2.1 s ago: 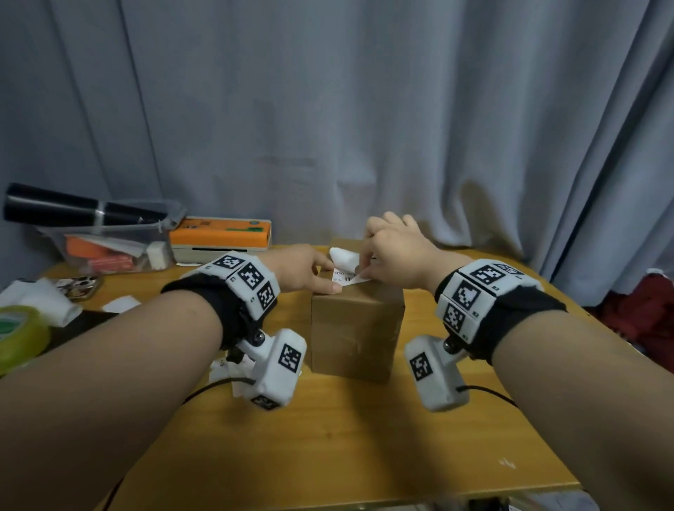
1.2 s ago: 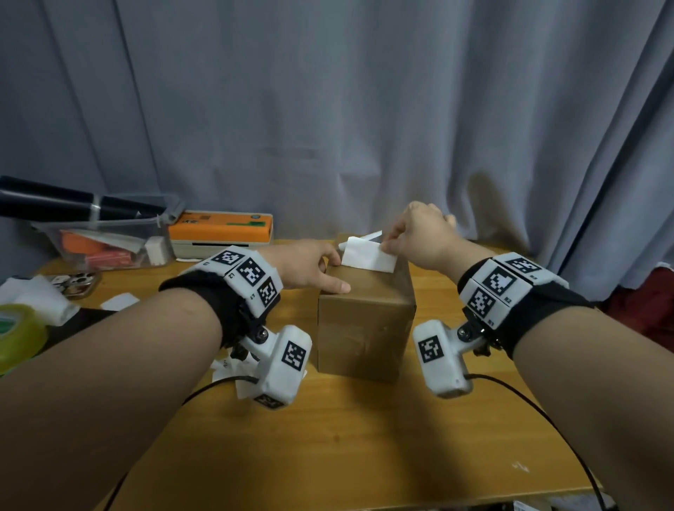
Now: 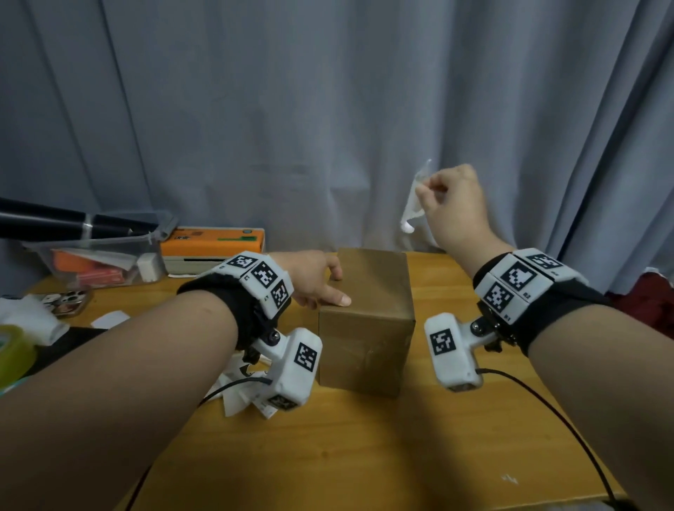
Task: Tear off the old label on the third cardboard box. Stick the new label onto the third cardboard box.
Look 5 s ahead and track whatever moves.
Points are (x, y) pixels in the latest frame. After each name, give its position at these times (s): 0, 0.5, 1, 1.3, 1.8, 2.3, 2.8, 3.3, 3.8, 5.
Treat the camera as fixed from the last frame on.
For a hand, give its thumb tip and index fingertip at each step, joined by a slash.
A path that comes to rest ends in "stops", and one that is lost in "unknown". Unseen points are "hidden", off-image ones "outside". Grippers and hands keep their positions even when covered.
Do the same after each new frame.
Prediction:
brown cardboard box: (366, 321) (375, 282) stops
old torn white label: (415, 200) (261, 257) (245, 382) (262, 382) stops
new shipping label marked 150: hidden (237, 289) (237, 289) (237, 289) (243, 289) (244, 290) (227, 252) (338, 230) (362, 213) (366, 248)
left hand: (353, 303)/(343, 283) (233, 270)/(229, 274) (213, 301)/(210, 304) (218, 278)/(216, 280) (241, 280)/(239, 265) (244, 289)/(239, 275) (232, 222)/(233, 228) (308, 204)/(311, 209) (358, 210)/(368, 218) (358, 217)/(363, 222)
right hand: (423, 181)/(422, 188) (277, 267)/(266, 266) (232, 399)/(243, 400) (238, 291)/(251, 302) (271, 268)/(276, 277) (268, 271)/(272, 280) (250, 239)/(272, 231) (335, 184)/(341, 205) (365, 212)/(359, 210) (357, 220)/(363, 225)

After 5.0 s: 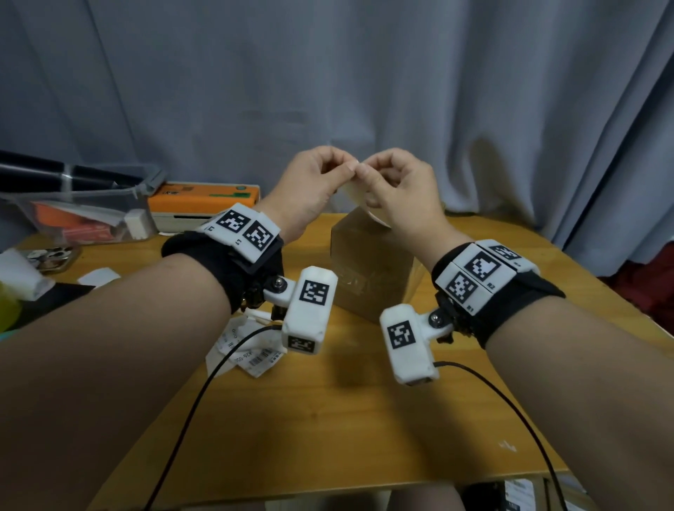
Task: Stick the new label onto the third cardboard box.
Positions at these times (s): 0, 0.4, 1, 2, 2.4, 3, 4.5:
new shipping label marked 150: (363, 198) (370, 203) (358, 180) (368, 207) (363, 189) (355, 186) (366, 174)
left hand: (356, 161)/(360, 168) (351, 171)/(355, 180) (337, 184)/(344, 193) (358, 168)/(360, 181) (344, 171)/(348, 182) (344, 157)/(345, 173) (308, 168)/(316, 180)
right hand: (354, 164)/(361, 170) (362, 170)/(361, 182) (373, 164)/(365, 174) (357, 173)/(355, 178) (359, 168)/(357, 179) (353, 164)/(340, 166) (381, 161)/(377, 166)

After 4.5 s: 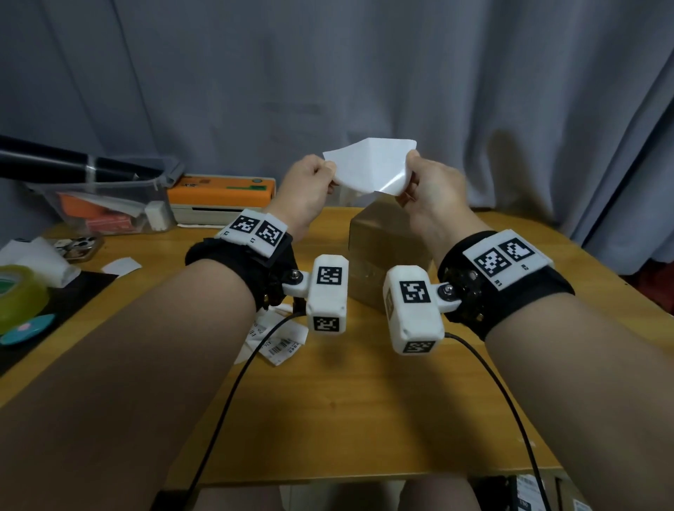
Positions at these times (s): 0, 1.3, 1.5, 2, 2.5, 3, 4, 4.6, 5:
new shipping label marked 150: (388, 166) (386, 174) (385, 179) (401, 176) (391, 196) (369, 151) (459, 147) (426, 182) (414, 194)
white label backing paper: (345, 168) (306, 191) (302, 197) (296, 206) (282, 318) hidden hidden hidden hidden
left hand: (329, 161)/(338, 173) (264, 203)/(265, 197) (260, 211)/(259, 204) (293, 207)/(287, 217) (305, 254)/(297, 264) (386, 130)/(383, 166) (386, 165)/(377, 149) (388, 220)/(390, 221) (389, 197)/(386, 206)
right hand: (403, 154)/(400, 159) (422, 156)/(424, 160) (424, 162)/(424, 166) (425, 153)/(422, 159) (415, 171)/(409, 179) (376, 151)/(380, 161) (468, 149)/(468, 157) (442, 188)/(449, 191) (419, 200)/(429, 205)

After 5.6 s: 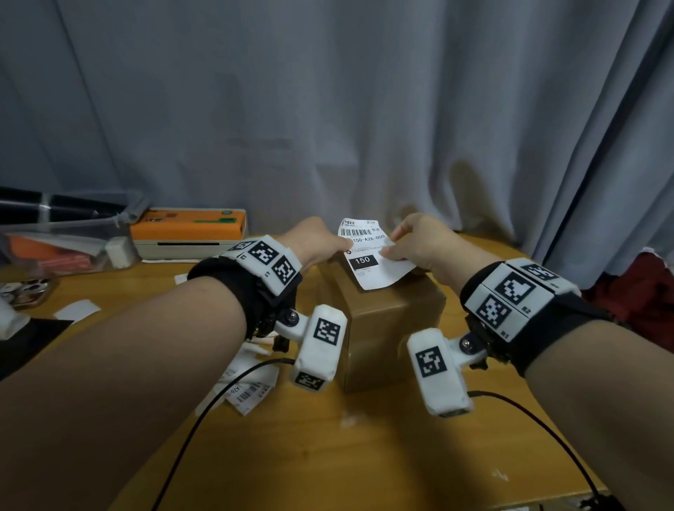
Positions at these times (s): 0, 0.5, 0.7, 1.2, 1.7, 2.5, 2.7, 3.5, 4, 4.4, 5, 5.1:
brown cardboard box: (384, 314) (384, 314) (384, 314) (384, 314) (384, 314) (384, 314) (380, 320) (375, 331) (377, 319) (377, 313) (339, 312) (339, 312)
new shipping label marked 150: (370, 254) (371, 260) (371, 256) (368, 254) (368, 259) (368, 264) (366, 255) (367, 261) (369, 260) (366, 267) (343, 265) (345, 264)
left hand: (351, 239)/(342, 250) (354, 250)/(340, 255) (354, 250)/(339, 255) (364, 256)/(341, 263) (366, 263)/(341, 267) (359, 257)/(342, 256) (390, 279)/(387, 262) (419, 337)/(411, 294) (382, 287)/(372, 264) (359, 256)/(337, 233) (328, 251)/(328, 237) (330, 251)/(332, 237)
right hand: (378, 249)/(388, 239) (380, 255)/(389, 254) (385, 251)/(390, 250) (371, 253)/(390, 254) (372, 259)/(390, 253) (396, 291)/(384, 273) (399, 327)/(384, 257) (397, 324)/(415, 235) (384, 281)/(379, 272) (387, 286)/(379, 269) (357, 263)/(349, 247) (370, 252)/(367, 238)

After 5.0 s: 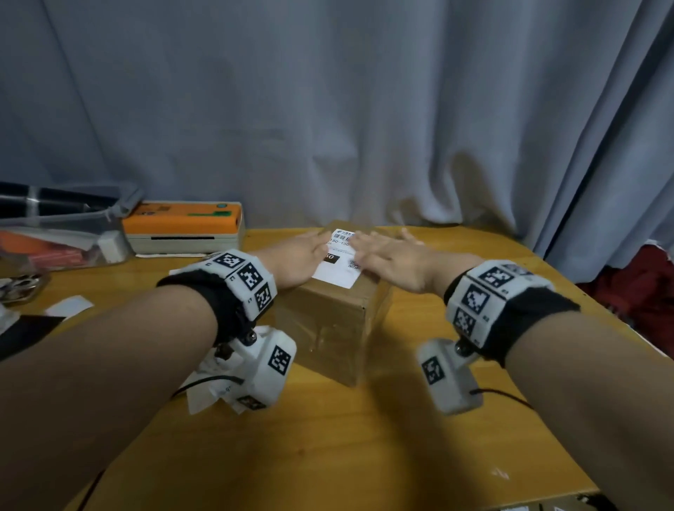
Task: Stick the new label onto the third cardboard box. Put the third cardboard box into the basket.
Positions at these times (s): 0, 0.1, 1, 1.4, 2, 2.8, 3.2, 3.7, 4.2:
brown cardboard box: (337, 308) (337, 308) (334, 310) (335, 308) (332, 308) (329, 305) (333, 302) (342, 296) (526, 267)
new shipping label marked 150: (341, 259) (343, 259) (345, 262) (343, 253) (343, 248) (335, 245) (344, 251) (349, 253) (533, 234)
left hand: (325, 245)/(326, 230) (327, 245)/(329, 231) (344, 248)/(344, 231) (345, 281)/(357, 261) (318, 259)/(318, 238) (311, 252)/(313, 235) (316, 260)/(321, 242) (328, 248)/(317, 274) (487, 209)/(476, 241)
right hand: (355, 258)/(347, 241) (369, 246)/(365, 231) (360, 246)/(363, 228) (364, 244)/(363, 226) (323, 273)/(316, 249) (324, 277)/(323, 261) (354, 265)/(348, 246) (357, 262)/(374, 271) (531, 230)/(585, 242)

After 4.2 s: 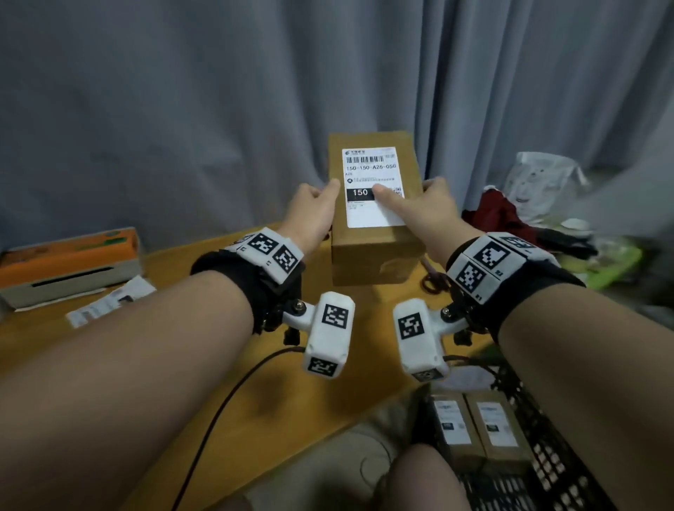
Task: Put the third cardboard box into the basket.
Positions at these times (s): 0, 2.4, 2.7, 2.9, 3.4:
brown cardboard box: (374, 211) (494, 483) (495, 479) (494, 479) (493, 486)
new shipping label marked 150: (373, 186) (489, 480) (494, 477) (492, 477) (491, 485)
left hand: (336, 174)/(339, 202) (487, 399)/(485, 409) (478, 397)/(478, 404) stops
right hand: (368, 183)/(410, 186) (503, 501)/(501, 504) (508, 500)/(540, 493) (513, 501)/(531, 490) (519, 493)/(528, 497)

